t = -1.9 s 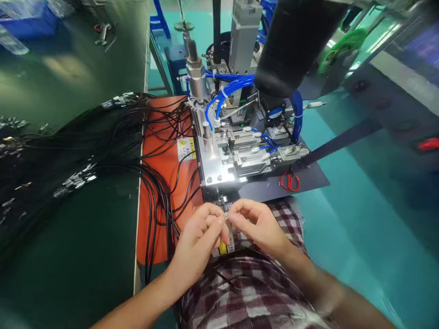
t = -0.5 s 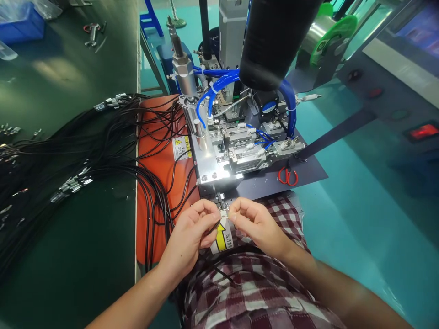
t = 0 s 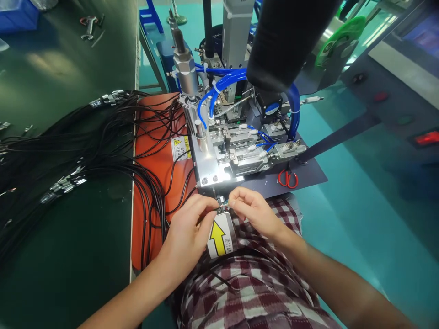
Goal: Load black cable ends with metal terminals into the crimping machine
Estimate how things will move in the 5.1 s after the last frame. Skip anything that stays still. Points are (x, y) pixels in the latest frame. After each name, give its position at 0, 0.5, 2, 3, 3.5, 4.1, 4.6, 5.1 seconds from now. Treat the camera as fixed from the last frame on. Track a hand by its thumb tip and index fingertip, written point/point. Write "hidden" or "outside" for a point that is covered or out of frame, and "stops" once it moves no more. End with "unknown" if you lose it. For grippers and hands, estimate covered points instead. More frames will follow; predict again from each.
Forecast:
left hand: (215, 211)/(219, 213) (210, 208)/(221, 201) stops

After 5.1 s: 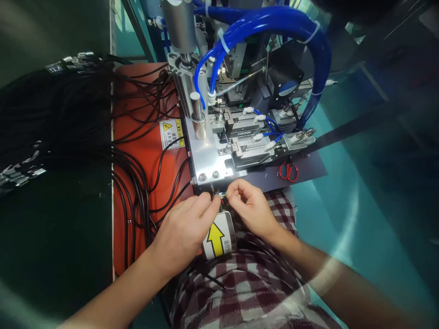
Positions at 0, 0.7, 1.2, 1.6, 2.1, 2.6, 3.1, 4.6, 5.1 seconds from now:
right hand: (228, 195)/(229, 200) (229, 197)/(229, 202) (227, 195)/(230, 200) (226, 192)/(229, 198) (225, 193)/(228, 199) (223, 190)/(226, 196) (226, 191)/(226, 197) (223, 189)/(225, 198) (222, 188)/(227, 198)

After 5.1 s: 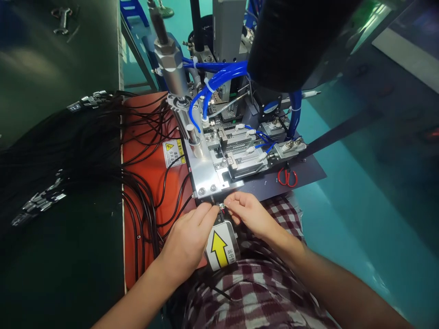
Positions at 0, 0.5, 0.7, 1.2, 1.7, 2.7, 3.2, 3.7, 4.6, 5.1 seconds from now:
left hand: (211, 221)/(221, 210) (212, 219)/(221, 211) (212, 220)/(221, 210) (211, 220)/(221, 211) (210, 220)/(222, 211) (204, 221)/(215, 210) (202, 219)/(215, 210) (201, 219)/(215, 210) (207, 221)/(215, 210) (204, 220)/(216, 210)
right hand: (223, 199)/(228, 209) (224, 212)/(227, 218) (228, 210)/(229, 216) (228, 207)/(230, 214) (228, 201)/(231, 211) (223, 200)/(228, 209) (223, 200)/(229, 214) stops

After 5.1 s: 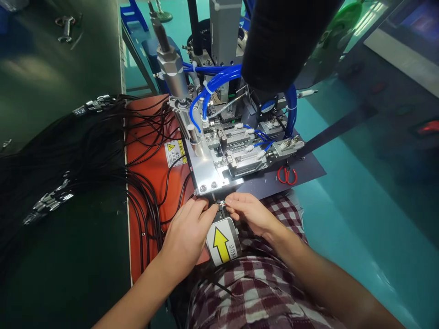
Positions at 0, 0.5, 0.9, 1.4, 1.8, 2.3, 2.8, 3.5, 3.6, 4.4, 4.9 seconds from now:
black cable with stripped wire end: (220, 204) (221, 204) (219, 203) (220, 200) (221, 200) (221, 203) (221, 203) (217, 201) (216, 201) (197, 190) (197, 190)
left hand: (206, 216)/(217, 207) (212, 219)/(222, 207) (213, 219)/(222, 210) (211, 220)/(225, 205) (211, 220)/(225, 205) (215, 219)/(224, 205) (219, 217)/(225, 205) (198, 252)/(192, 226) (196, 249)/(190, 224) (191, 242)/(191, 217) (178, 226)/(185, 207)
right hand: (224, 199)/(232, 210) (223, 195)/(228, 206) (222, 197)/(230, 209) (225, 198)/(230, 206) (224, 197)/(230, 206) (228, 200)/(230, 205) (231, 194)/(229, 203) (225, 200)/(229, 207) (224, 200)/(229, 208) (265, 211)/(258, 218) (266, 233)/(266, 243)

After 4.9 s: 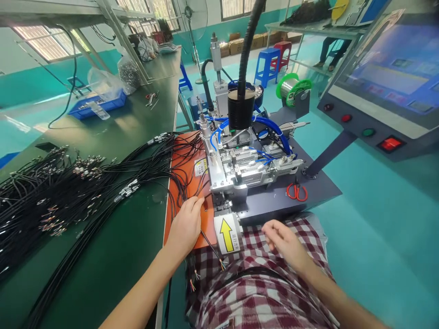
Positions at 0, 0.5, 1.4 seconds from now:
left hand: (198, 211)/(205, 200) (197, 198)/(200, 201) (191, 200)/(192, 201)
right hand: (263, 227)/(265, 238) (214, 264)/(216, 280) (214, 273)/(224, 292)

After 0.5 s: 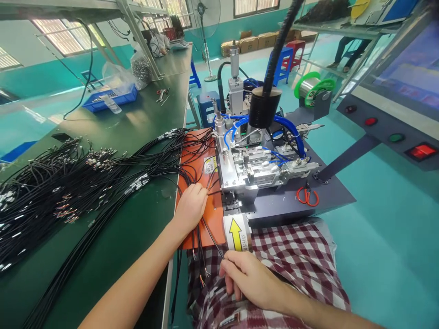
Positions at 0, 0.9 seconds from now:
right hand: (223, 262)/(224, 279) (224, 272)/(234, 292)

